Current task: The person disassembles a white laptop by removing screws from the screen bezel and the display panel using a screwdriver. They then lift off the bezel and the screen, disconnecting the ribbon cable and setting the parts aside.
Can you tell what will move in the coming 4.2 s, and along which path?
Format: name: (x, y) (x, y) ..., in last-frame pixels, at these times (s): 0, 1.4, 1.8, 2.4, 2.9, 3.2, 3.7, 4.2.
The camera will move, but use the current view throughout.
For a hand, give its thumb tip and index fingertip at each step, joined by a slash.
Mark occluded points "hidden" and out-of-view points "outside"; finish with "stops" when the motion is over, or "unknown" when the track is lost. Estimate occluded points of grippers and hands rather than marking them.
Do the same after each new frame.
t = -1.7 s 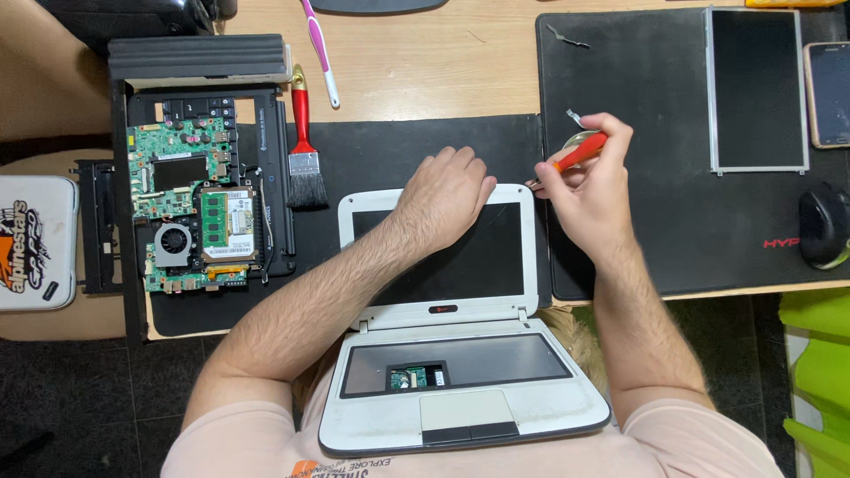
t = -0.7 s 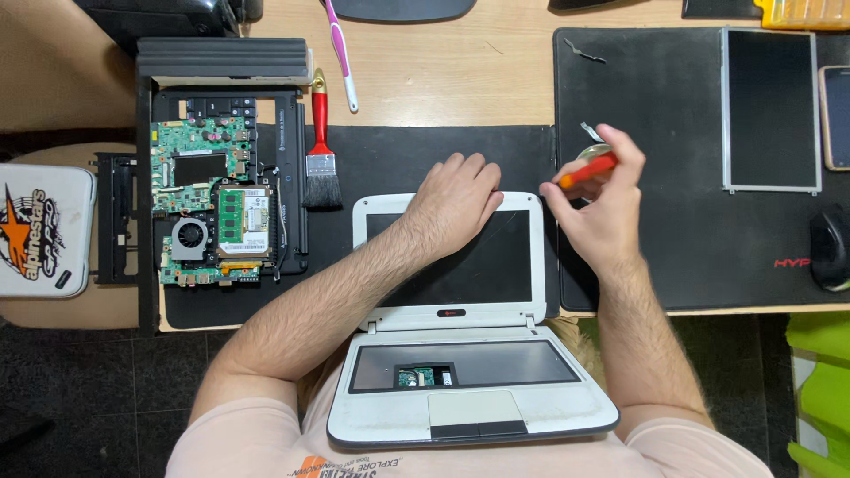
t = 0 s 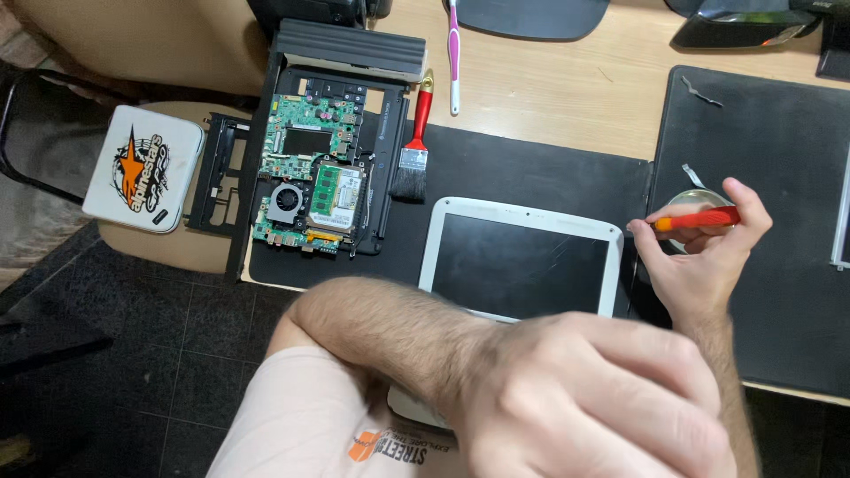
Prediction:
red and orange screwdriver: (691, 220) (685, 222) (691, 220) (658, 212) (658, 205) (659, 201) (640, 197) (665, 189)
left hand: outside (614, 475)/outside (675, 322)/(741, 332) (563, 227)/(557, 213) (565, 228)/(557, 215) (565, 230)/(557, 214) (566, 229)/(559, 213) (579, 235)/(565, 214)
right hand: (635, 223)/(722, 186) (628, 225)/(711, 191) (636, 219)/(736, 183) (619, 223)/(691, 173) (620, 217)/(689, 164) (619, 216)/(691, 155) (612, 217)/(648, 164) (624, 214)/(683, 142)

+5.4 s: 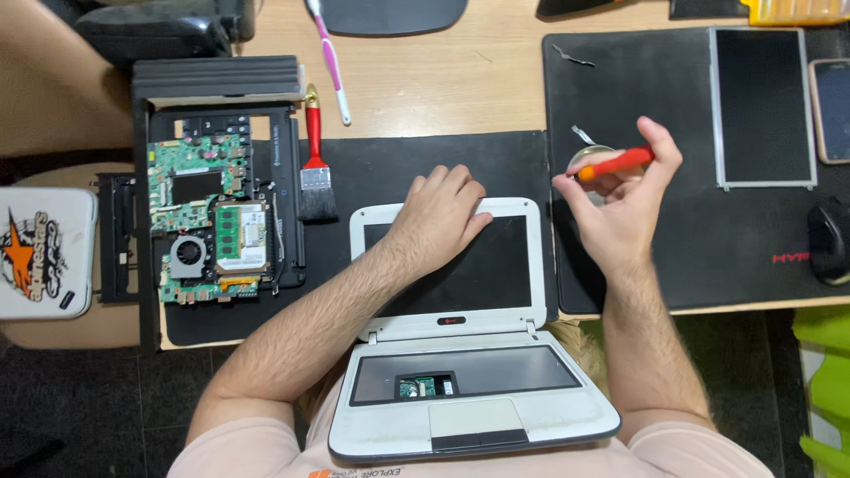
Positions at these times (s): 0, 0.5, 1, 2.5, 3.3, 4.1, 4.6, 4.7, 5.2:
red and orange screwdriver: (611, 165) (594, 215) (587, 222) (565, 216) (599, 219) (596, 252) (579, 253) (593, 248) (596, 270)
left hand: (487, 216)/(476, 199) (506, 217)/(522, 204) (506, 219)/(525, 205) stops
right hand: (560, 177)/(652, 118) (555, 219)/(627, 182) (549, 224)/(603, 201) (547, 218)/(579, 203) (563, 214)/(619, 201) (558, 252)/(615, 234) (552, 254)/(593, 234) (555, 251)/(607, 230) (555, 273)/(612, 252)

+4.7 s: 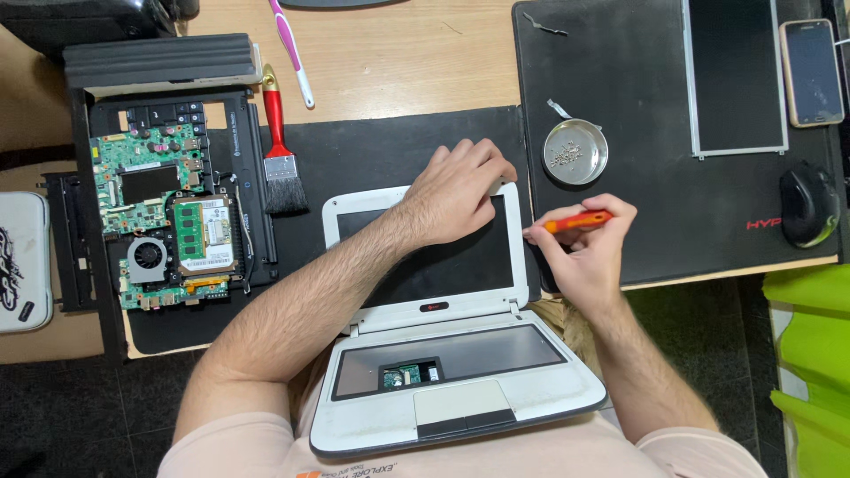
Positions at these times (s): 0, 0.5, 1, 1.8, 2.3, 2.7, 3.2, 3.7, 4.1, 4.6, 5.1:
red and orange screwdriver: (572, 222) (576, 244) (577, 250) (580, 254) (579, 260) (577, 266) (577, 265) (583, 240) (617, 149) (496, 110) (484, 127)
left hand: (481, 198)/(506, 179) (481, 199)/(507, 179) (482, 198)/(508, 179) (482, 198)/(506, 179) (484, 198)/(508, 179) (485, 198)/(509, 179) (483, 198)/(508, 181) (494, 203)/(509, 181) (538, 229)/(526, 191) (548, 242)/(541, 221) (547, 243)/(548, 219)
right hand: (534, 228)/(586, 203) (535, 249)/(591, 225) (536, 256)/(593, 233) (538, 260)/(592, 237) (537, 264)/(592, 243) (535, 265)/(590, 251) (537, 263)/(595, 251) (544, 252)/(597, 207) (582, 148)/(643, 106) (481, 126)/(488, 110) (471, 146)/(470, 111)

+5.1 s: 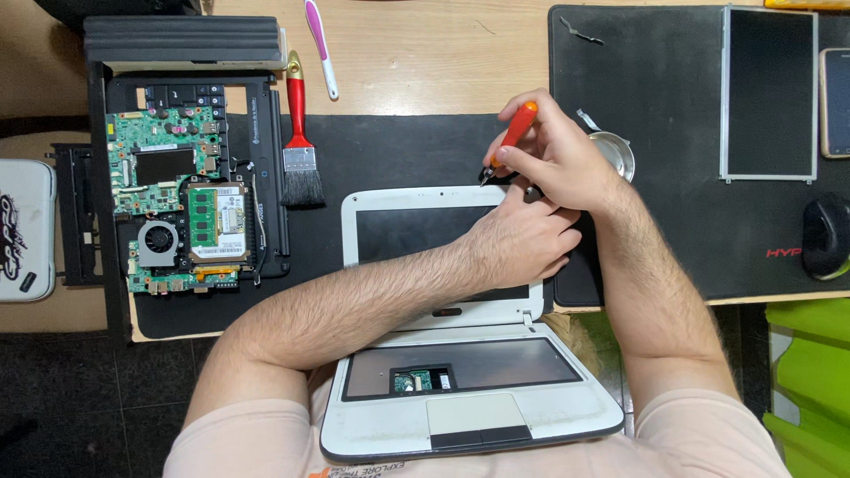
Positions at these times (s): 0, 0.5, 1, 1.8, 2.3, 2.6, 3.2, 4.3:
red and orange screwdriver: (514, 134) (511, 134) (516, 131) (515, 133) (513, 134) (535, 118) (574, 102) (508, 161)
left hand: (566, 257)/(568, 232) (563, 253)/(572, 228) (562, 255)/(576, 227) (564, 252)/(568, 229) (563, 252)/(567, 231) (568, 260)/(565, 229) (536, 226)/(508, 184) (498, 208)/(484, 187)
right hand: (499, 152)/(501, 116) (496, 154)/(500, 126) (500, 150)/(504, 123) (496, 153)/(514, 135) (497, 157)/(510, 134) (514, 132)/(531, 110) (558, 98)/(566, 87) (507, 204)/(515, 172)

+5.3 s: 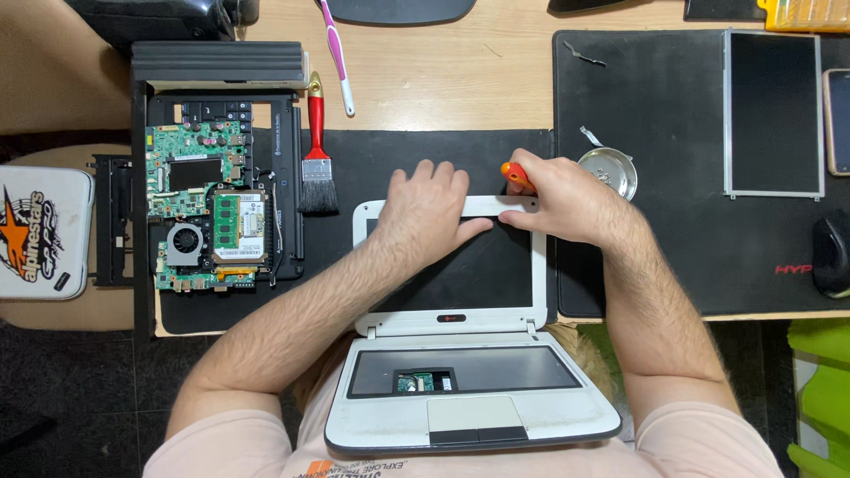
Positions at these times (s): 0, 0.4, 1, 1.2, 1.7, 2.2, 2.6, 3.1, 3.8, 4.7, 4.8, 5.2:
red and orange screwdriver: (515, 177) (516, 177) (513, 179) (513, 180) (513, 181) (559, 183) (587, 211) (594, 231) (598, 259) (588, 280) (587, 283) (590, 294)
left hand: (488, 226)/(453, 192) (482, 224)/(438, 195) (462, 223)/(409, 199) (459, 225)/(405, 201) (444, 220)/(387, 201) (418, 216)/(372, 209) (404, 217)/(358, 211) (383, 238)/(349, 219) (366, 272)/(353, 266) (363, 306)/(359, 297) (367, 330)/(359, 299) (361, 338)/(351, 310)
right hand: (508, 217)/(515, 190) (507, 215)/(516, 191) (506, 217)/(517, 195) (505, 217)/(518, 197) (504, 218)/(517, 197) (523, 221)/(552, 198) (544, 231)/(569, 220) (551, 251)/(575, 238) (555, 278)/(584, 267) (549, 312)/(576, 292) (550, 317)/(579, 294) (555, 328)/(579, 304)

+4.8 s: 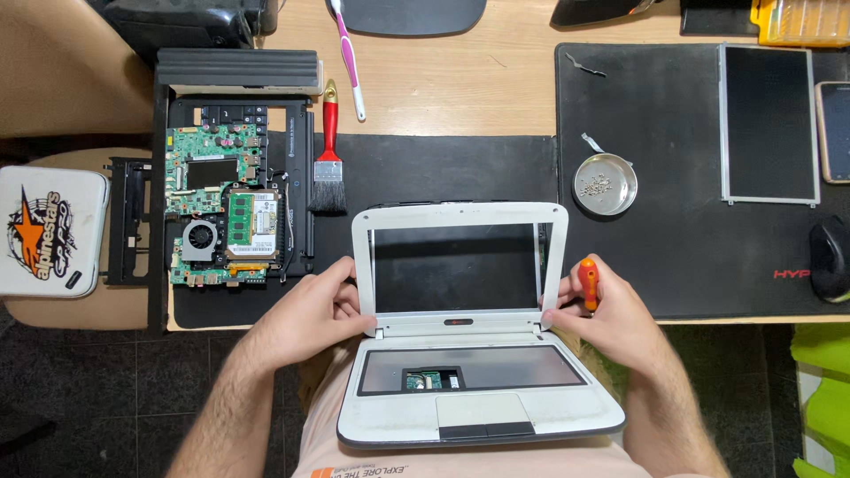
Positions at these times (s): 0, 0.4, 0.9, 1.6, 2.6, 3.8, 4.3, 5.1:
red and orange screwdriver: (588, 284) (592, 295) (589, 300) (602, 283) (617, 246) (614, 253) (616, 255) (598, 189)
white screen bezel: (458, 268) (461, 274) (465, 287) (462, 258) (484, 182) (476, 215) (477, 217) (453, 142)
pink and white toothbrush: (349, 61) (349, 61) (349, 61) (349, 61) (349, 61) (275, 144) (277, 107) (277, 113)
left hand: (373, 326)/(365, 296) (366, 334)/(358, 307) (371, 331)/(358, 314) (368, 320)/(377, 289) (356, 158)/(352, 150) (293, 197)/(272, 218) (294, 165)/(278, 178) (404, 205)/(409, 187)
right hand: (552, 318)/(581, 295) (557, 328)/(580, 305) (547, 329)/(550, 313) (560, 309)/(588, 290) (573, 250)/(606, 245) (569, 266)/(605, 257) (566, 265)/(606, 256) (547, 194)/(584, 190)

